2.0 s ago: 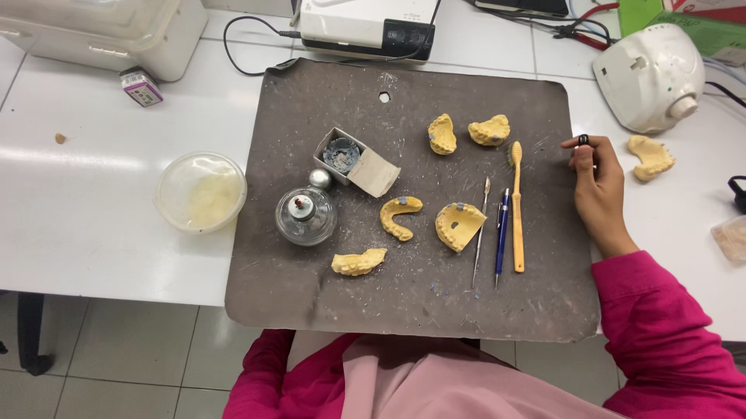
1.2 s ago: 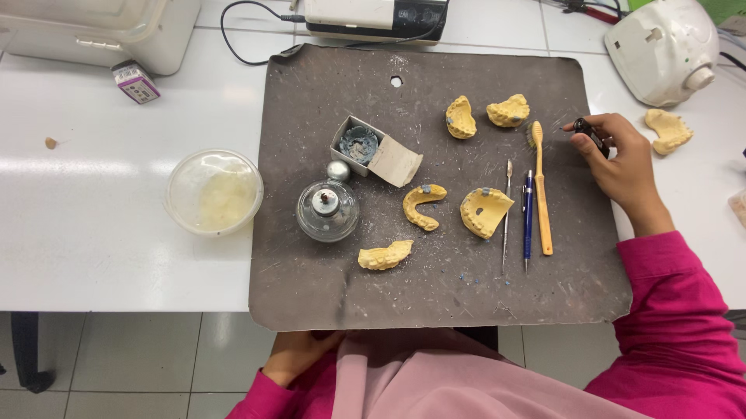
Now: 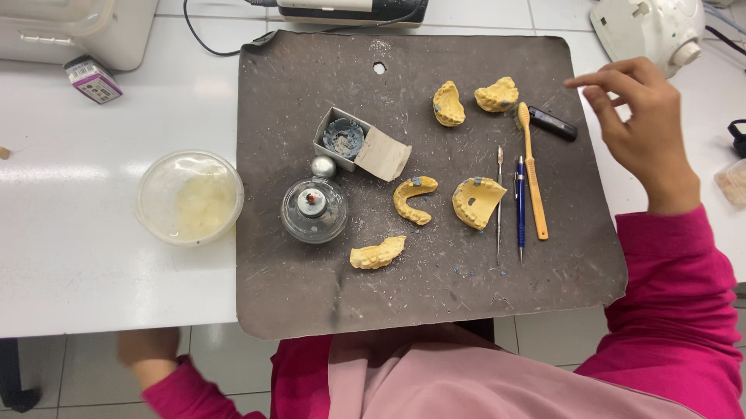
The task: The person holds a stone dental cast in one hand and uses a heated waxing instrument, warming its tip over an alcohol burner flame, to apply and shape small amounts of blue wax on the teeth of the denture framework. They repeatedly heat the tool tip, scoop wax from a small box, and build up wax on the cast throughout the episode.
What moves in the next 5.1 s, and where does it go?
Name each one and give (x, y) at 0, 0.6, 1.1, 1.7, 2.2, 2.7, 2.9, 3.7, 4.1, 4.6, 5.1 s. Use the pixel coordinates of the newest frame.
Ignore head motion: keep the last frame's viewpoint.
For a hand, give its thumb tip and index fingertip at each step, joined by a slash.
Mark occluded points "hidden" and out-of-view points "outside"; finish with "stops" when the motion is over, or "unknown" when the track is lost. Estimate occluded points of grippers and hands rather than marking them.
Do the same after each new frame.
small cardboard wax box: (353, 142) (353, 142) (353, 142) (353, 142) (353, 142) (357, 136) (380, 137) (446, 156) (460, 143) (461, 144) (416, 175)
blue wax ring: (344, 136) (344, 136) (344, 136) (344, 136) (344, 136) (350, 131) (374, 132) (441, 152) (455, 139) (457, 141) (413, 175)
silver burner cap: (323, 168) (323, 168) (323, 168) (323, 168) (323, 168) (308, 153) (306, 122) (322, 121) stops
glass alcohol burner: (314, 209) (314, 209) (314, 209) (314, 209) (314, 209) (314, 209) (314, 209) (314, 208) (334, 174) (366, 136) (370, 133)
left hand: (164, 296)/(163, 306) (341, 314)/(319, 298) (387, 274)/(375, 242) (246, 276)/(232, 260) (298, 164)/(322, 148) (299, 166)/(319, 143) (297, 139)/(310, 112) (293, 250)/(326, 177) (311, 214)/(338, 146) (353, 179)/(358, 107) (333, 232)/(304, 189)
right hand: (582, 91)/(574, 83) (561, 155)/(541, 141) (501, 179)/(486, 170) (506, 163)/(492, 156) (421, 200)/(393, 177) (370, 189)/(370, 149) (384, 162)/(397, 139) (464, 179)/(473, 150) (472, 170)/(485, 141) (477, 171)/(489, 141) (438, 207)/(444, 179)

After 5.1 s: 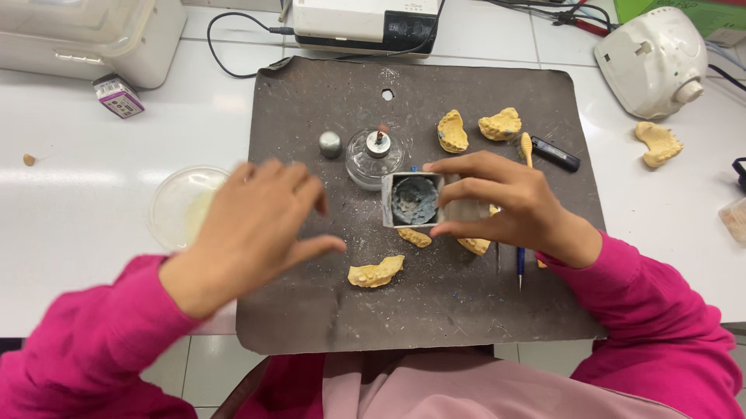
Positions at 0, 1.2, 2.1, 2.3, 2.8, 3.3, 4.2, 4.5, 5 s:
small cardboard wax box: (417, 200) (371, 212) (360, 257) (349, 262) (347, 234) (336, 228) (290, 136) stops
blue wax ring: (414, 200) (369, 211) (376, 250) (369, 257) (362, 227) (376, 212) stops
left hand: (335, 250)/(309, 207) (354, 239)/(355, 183) (365, 290)/(357, 223) (353, 296)/(337, 223) (350, 269)/(328, 205) (336, 254)/(321, 197) (321, 176)/(255, 124) (314, 166)/(259, 160) (328, 312)/(336, 241)
right hand: (439, 232)/(445, 204) (398, 237)/(383, 224) (401, 270)/(423, 258) (409, 267)/(438, 257) (400, 234)/(433, 227) (405, 235)/(444, 240) (403, 240)/(403, 238) (507, 163)/(518, 162) (521, 205)/(539, 199)

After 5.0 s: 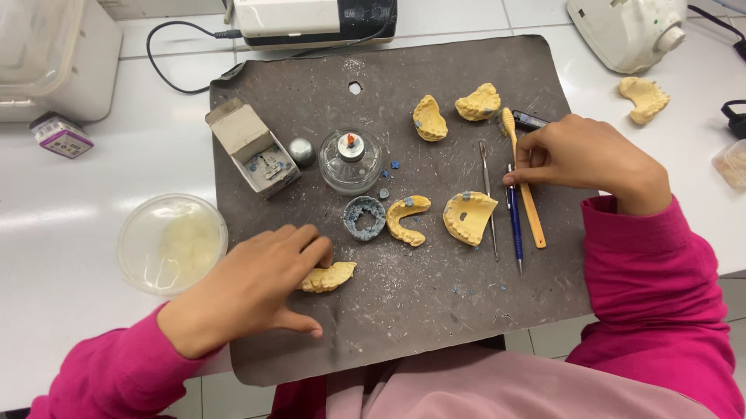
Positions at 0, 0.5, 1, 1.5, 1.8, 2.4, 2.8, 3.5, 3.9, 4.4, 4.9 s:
narrow yellow dental cast: (328, 277) (351, 253) (355, 252) (353, 254) (351, 253) (350, 253) (351, 253) (350, 252) (353, 254) (350, 242) (356, 252)
metal waxing instrument: (488, 201) (488, 201) (492, 154) (421, 185) (412, 180) (471, 109) (459, 178) (497, 132) (467, 130) (424, 160) (411, 162)
yellow horseshoe dental cast: (402, 220) (402, 220) (402, 220) (402, 220) (403, 208) (457, 147) (459, 129) stops
yellow palate cast with hole: (469, 216) (469, 216) (469, 216) (469, 216) (469, 216) (469, 216) (469, 216) (495, 168) (492, 157) stops
left hand: (327, 327)/(325, 253) (346, 276)/(343, 246) (348, 274)/(346, 244) (348, 277)/(345, 246) (350, 277)/(345, 246) (347, 277)/(344, 245) (346, 277)/(343, 245) (348, 278)/(347, 245) (352, 276)/(349, 244) (354, 269)/(352, 234) (358, 278)/(355, 245)
right hand: (511, 182)/(528, 172) (488, 187)/(505, 174) (509, 150)/(504, 153) (418, 260)/(429, 186) (417, 242)/(422, 186) (472, 183)/(491, 132) (474, 255)/(489, 186) (500, 203)/(509, 139) (508, 152)/(513, 145) (448, 170)/(418, 171) (439, 180)/(440, 165)

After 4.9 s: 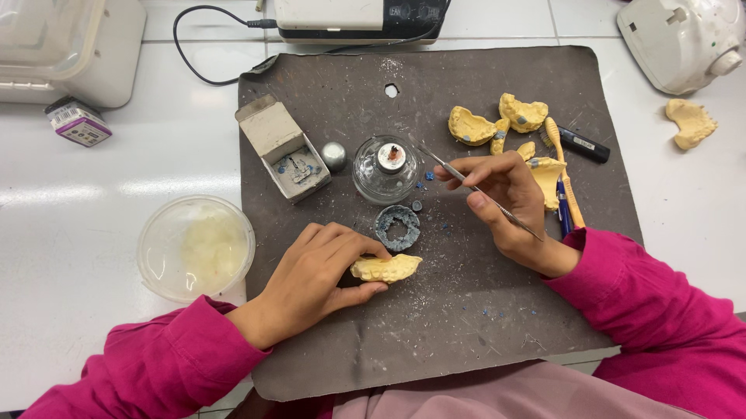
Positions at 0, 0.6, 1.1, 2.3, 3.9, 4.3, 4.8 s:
narrow yellow dental cast: (386, 268) (385, 269) (381, 250) (346, 238) (354, 245) stops
metal waxing instrument: (480, 193) (467, 196) (467, 195) (467, 192) (465, 192) (467, 192) (480, 195)
left hand: (382, 292)/(381, 257) (381, 293)/(381, 256) (374, 277)/(377, 241) (323, 214)/(374, 217) (339, 224)/(382, 229) stops
right hand: (475, 196)/(475, 179) (465, 204)/(472, 187) (462, 203)/(471, 187) (464, 201)/(472, 188) (462, 202)/(470, 189) (464, 202)/(472, 188) (483, 206)/(492, 191)

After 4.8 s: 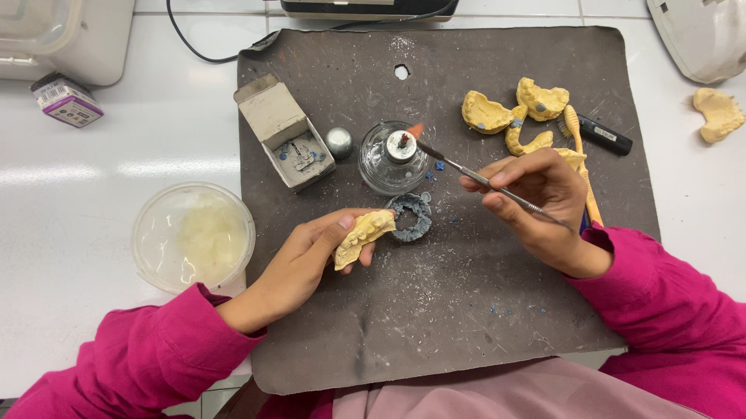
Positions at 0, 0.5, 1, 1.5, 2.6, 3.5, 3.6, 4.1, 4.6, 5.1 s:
metal waxing instrument: (492, 186) (495, 160) (493, 159) (489, 159) (483, 160) (495, 135) (495, 135) (492, 137) (492, 136) (490, 149)
left hand: (348, 216)/(386, 218) (352, 221)/(388, 223) (354, 221)/(390, 221) (354, 221)/(390, 217) (355, 223)/(391, 219) (357, 233)/(392, 215) stops
right hand: (495, 199)/(504, 182) (519, 143)/(493, 161) (506, 143)/(487, 160) (506, 142)/(484, 161) (497, 143)/(480, 161) (526, 125)/(497, 133) (525, 125)/(494, 133) (518, 131)/(486, 134) (519, 127)/(488, 132) (509, 128)/(486, 151)

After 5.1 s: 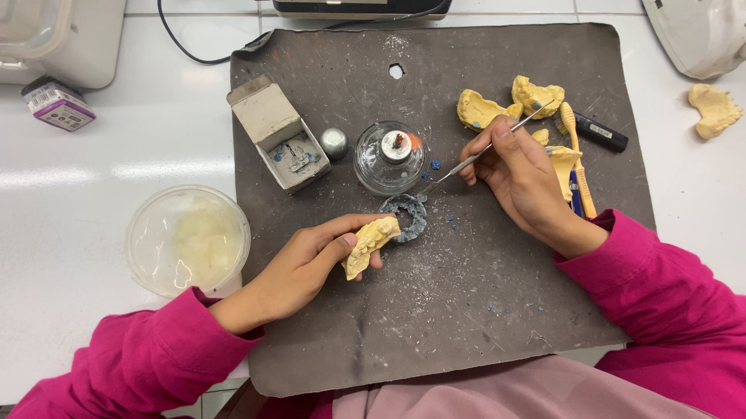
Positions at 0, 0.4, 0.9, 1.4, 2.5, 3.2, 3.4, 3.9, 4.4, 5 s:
metal waxing instrument: (486, 148) (480, 150) (481, 159) (484, 204) stops
left hand: (352, 237)/(387, 220) (353, 237)/(385, 220) (355, 234)/(387, 218) (366, 242)/(393, 222) (367, 242)/(393, 222) unknown
right hand: (505, 127)/(482, 150) (494, 131)/(472, 153) (507, 137)/(482, 158) (499, 205)/(477, 204) (494, 212)/(474, 208) (493, 214)/(473, 209) (493, 213)/(473, 210) stops

